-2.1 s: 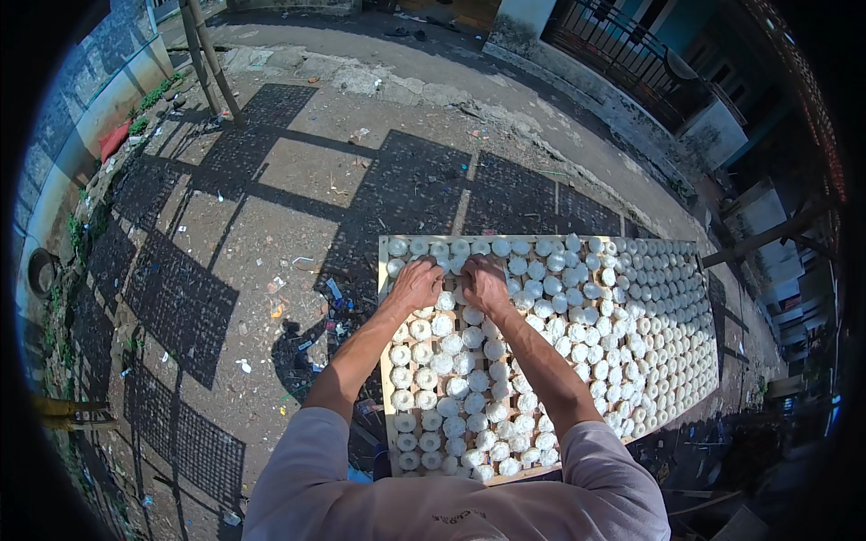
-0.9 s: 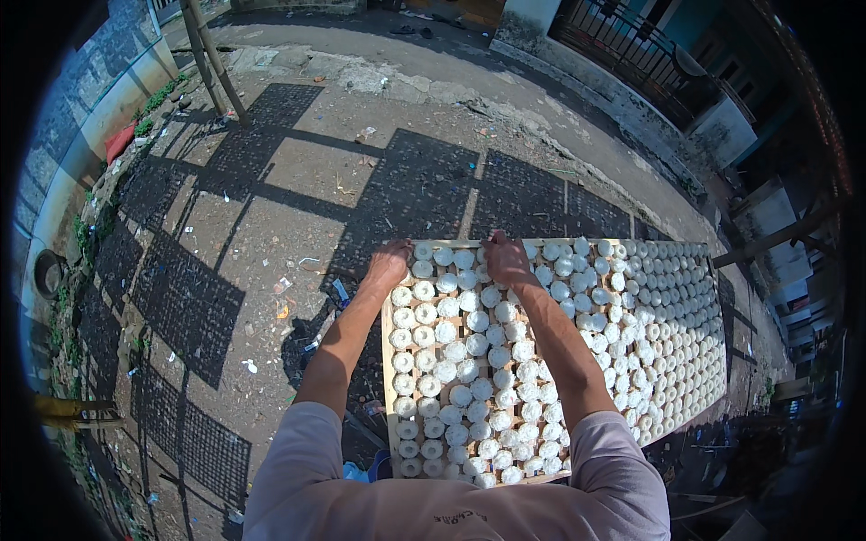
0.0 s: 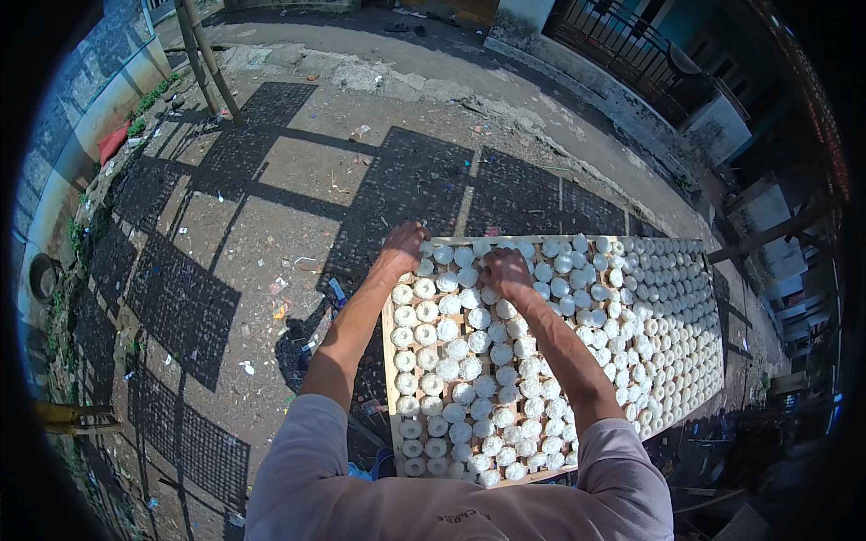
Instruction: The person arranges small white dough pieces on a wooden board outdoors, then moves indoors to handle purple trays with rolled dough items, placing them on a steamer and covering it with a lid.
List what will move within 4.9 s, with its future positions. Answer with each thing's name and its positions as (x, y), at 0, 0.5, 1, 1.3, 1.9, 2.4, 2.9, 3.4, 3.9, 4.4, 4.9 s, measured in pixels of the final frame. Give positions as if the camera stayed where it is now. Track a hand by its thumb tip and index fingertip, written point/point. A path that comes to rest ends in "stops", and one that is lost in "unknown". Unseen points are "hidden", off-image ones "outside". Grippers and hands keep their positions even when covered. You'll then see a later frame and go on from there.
white dough piece: (421, 248) (411, 251) (403, 254) stops
left hand: (419, 251)/(426, 235) (413, 257)/(428, 244) (413, 283)/(395, 264) (409, 278)/(392, 263) (400, 265)/(396, 263) (411, 303)/(399, 285) (410, 294)/(399, 287) (394, 284)/(395, 280) (403, 305)/(399, 293) (415, 320)/(402, 304) (399, 309)/(396, 298)
right hand: (484, 272)/(486, 261) (466, 269)/(467, 257) (489, 246)/(493, 246) (482, 251)/(486, 243) (432, 263)/(441, 253) (418, 293)/(425, 267) (425, 289)/(431, 254) (428, 284)/(427, 255) (431, 312)/(438, 298) (437, 306)/(437, 291) (424, 336)/(431, 326)

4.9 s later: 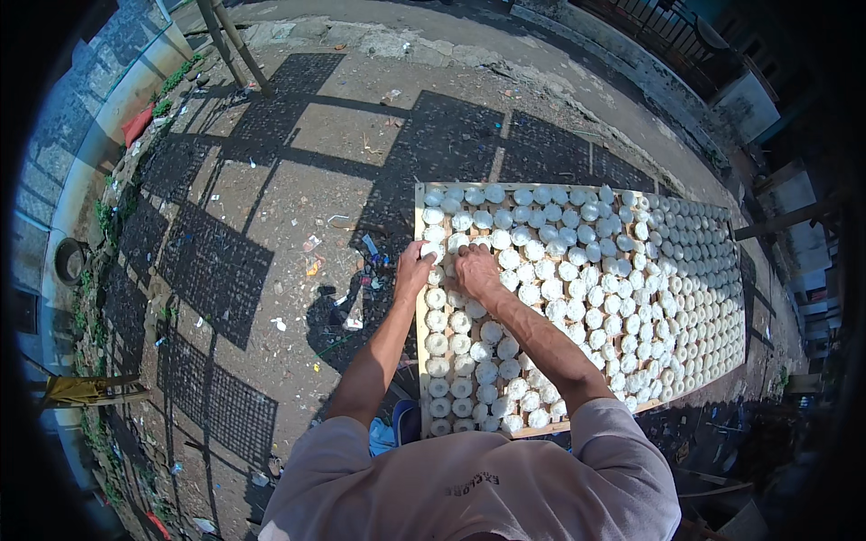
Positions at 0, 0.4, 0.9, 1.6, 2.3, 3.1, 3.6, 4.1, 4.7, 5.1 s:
left hand: (430, 252)/(428, 243) (440, 256)/(429, 248) (435, 276)/(423, 264) (417, 262)/(412, 259) (435, 322)/(423, 315) (440, 343)/(430, 329) (437, 334)/(428, 319) (435, 346)/(432, 331) (428, 362)/(425, 347) (434, 362)/(427, 353)
right hand: (454, 278)/(461, 269) (462, 264)/(463, 248) (448, 300)/(453, 283) (426, 302)/(442, 290) (443, 299)/(440, 280) (462, 331)/(465, 319) (454, 339)/(461, 315) (461, 342)/(468, 323) (466, 370)/(454, 356) (469, 360)/(462, 347)

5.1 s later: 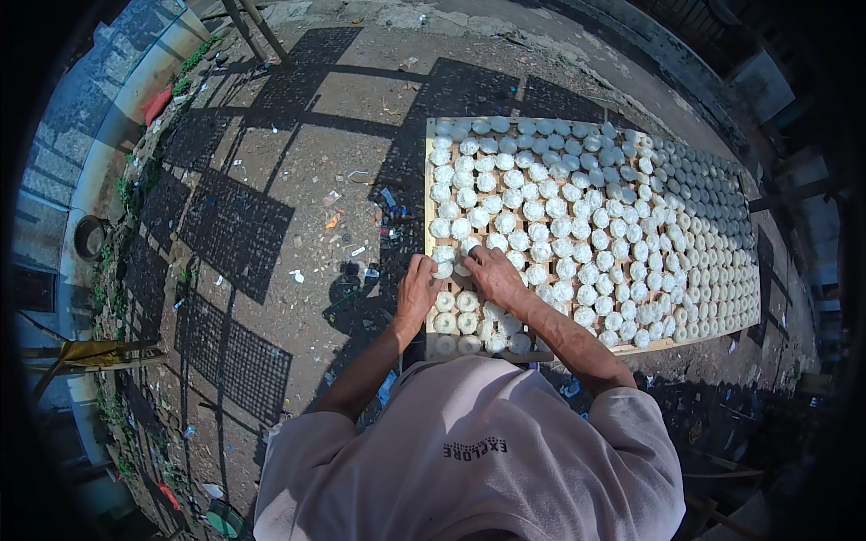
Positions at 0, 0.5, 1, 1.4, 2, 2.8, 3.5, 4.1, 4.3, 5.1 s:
white dough piece: (444, 302) (444, 300) (447, 313) (455, 330) (455, 330) (455, 330) hidden hidden hidden hidden
white dough piece: (445, 323) (445, 323) (445, 323) (441, 319) (441, 293) (441, 293) hidden hidden hidden hidden
left hand: (441, 281)/(435, 270) (446, 303)/(434, 293) (442, 313)/(439, 301) (444, 321)/(437, 308) (447, 319)/(443, 306) (449, 346)/(438, 331) (447, 347)/(443, 333) (441, 335)/(436, 315) (435, 334)/(430, 315) (666, 338)/(674, 327)
right hand: (477, 281)/(469, 266) (465, 302)/(478, 288) (486, 308)/(482, 300) (493, 329)/(492, 320) (471, 323)/(468, 304) (473, 338)/(465, 324) (463, 345)/(452, 328) (471, 354)/(464, 343) (467, 356)/(465, 342) (682, 367)/(695, 357)

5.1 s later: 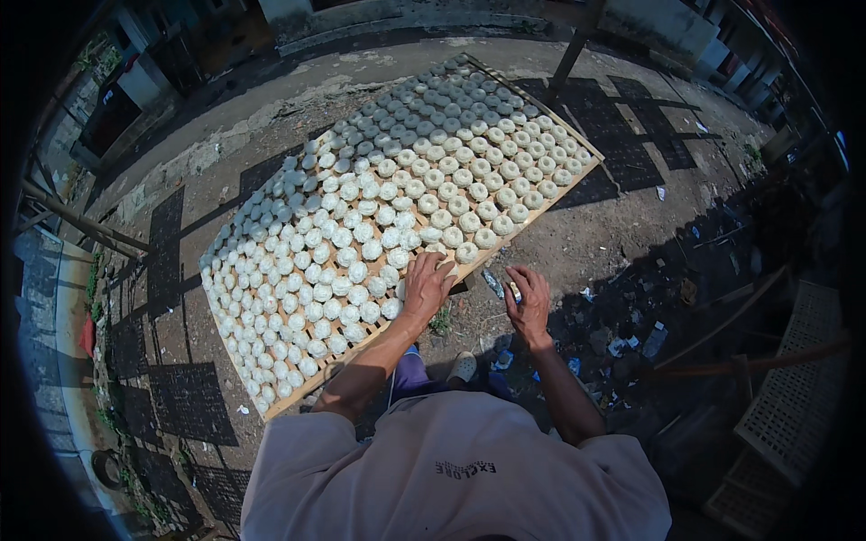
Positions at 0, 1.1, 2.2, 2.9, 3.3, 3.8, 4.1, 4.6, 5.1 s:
white dough piece: hidden (465, 239) (454, 277) hidden hidden hidden hidden hidden hidden
white dough piece: hidden hidden hidden (498, 164) (511, 142) (512, 158) (506, 163) stops
left hand: (451, 279)/(451, 263) (432, 266)/(422, 261) (427, 255)/(426, 247) (479, 237)/(463, 224) (475, 229)/(463, 221) (476, 236)/(467, 232) (460, 222)/(458, 215) (458, 216)/(450, 205) (427, 214)/(415, 211)
right hand: (506, 289)/(510, 269) (469, 227)/(466, 227) (464, 262)/(467, 252) (489, 230)/(487, 213) (496, 214)/(481, 200) (502, 219)/(490, 211) (489, 207)/(468, 202) (490, 203)/(475, 196) (445, 203)/(446, 191)

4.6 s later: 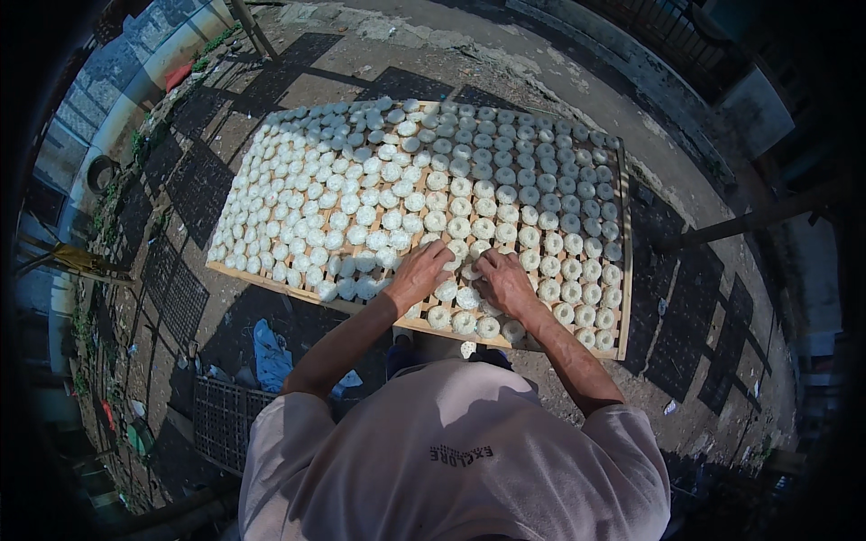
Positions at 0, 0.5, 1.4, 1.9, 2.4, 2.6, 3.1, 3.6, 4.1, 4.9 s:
left hand: (448, 275)/(449, 260) (434, 247)/(428, 235) (431, 279)/(427, 258) (424, 255)/(411, 242) (430, 274)/(424, 261) (418, 280)/(422, 272) (437, 224)/(436, 213) (437, 220)/(434, 204) (435, 237)/(443, 229) (619, 435)/(620, 428)
right hand: (487, 290)/(480, 273) (456, 253)/(469, 243) (486, 264)/(487, 246) (481, 259)/(485, 242) (485, 244)/(486, 228) (479, 242)/(483, 222) (483, 241)/(490, 227) (463, 237)/(476, 232) (455, 261)/(464, 242) (590, 486)/(606, 475)

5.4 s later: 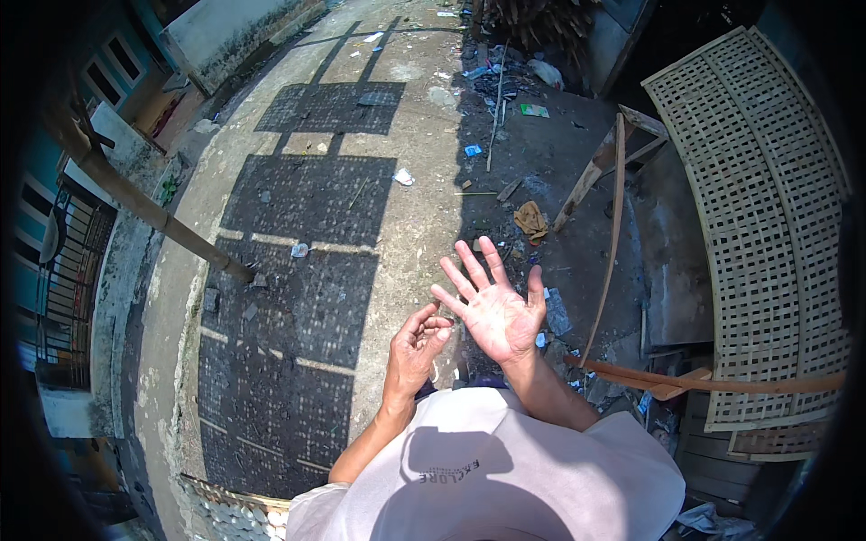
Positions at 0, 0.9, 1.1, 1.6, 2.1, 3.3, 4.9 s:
left hand: (445, 329)/(440, 311) (490, 42)/(502, 50) (528, 37)/(542, 53) (620, 3)/(626, 9) outside outside (764, 133)/(762, 135)
right hand: (544, 268)/(485, 235) (493, 44)/(492, 36) (539, 47)/(546, 47) (579, 153)/(579, 166) (631, 109)/(633, 116) (665, 110)/(666, 116) (716, 145)/(711, 147)

